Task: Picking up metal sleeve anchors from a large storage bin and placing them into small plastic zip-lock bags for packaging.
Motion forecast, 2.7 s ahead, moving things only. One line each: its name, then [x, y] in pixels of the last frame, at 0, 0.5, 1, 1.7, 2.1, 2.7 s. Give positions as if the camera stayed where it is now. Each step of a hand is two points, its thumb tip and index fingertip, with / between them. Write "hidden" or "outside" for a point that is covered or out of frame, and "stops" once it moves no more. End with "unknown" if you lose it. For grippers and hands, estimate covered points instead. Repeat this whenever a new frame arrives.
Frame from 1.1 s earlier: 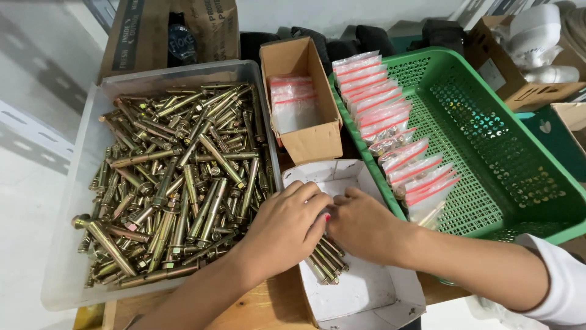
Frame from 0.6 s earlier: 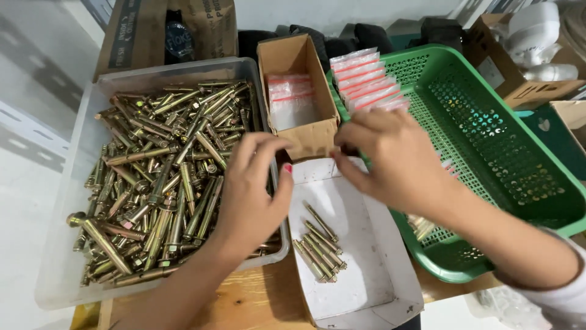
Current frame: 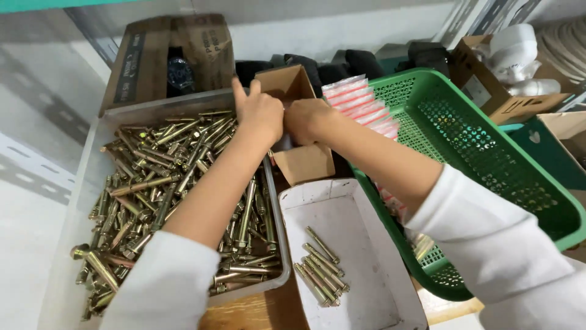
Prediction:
clear zip-lock bag with red seal: hidden hidden [300, 110] [288, 145] [293, 150] [299, 193]
left hand: [271, 125]/[272, 117] [275, 127]/[277, 114] [278, 125]/[287, 111] [262, 186]/[273, 171] [265, 195]/[281, 185] [219, 191]/[207, 155]
right hand: [300, 134]/[302, 133] [296, 121]/[298, 119] [345, 94]/[355, 98] [342, 145]/[355, 149] [346, 141]/[348, 145] [358, 170]/[363, 178]

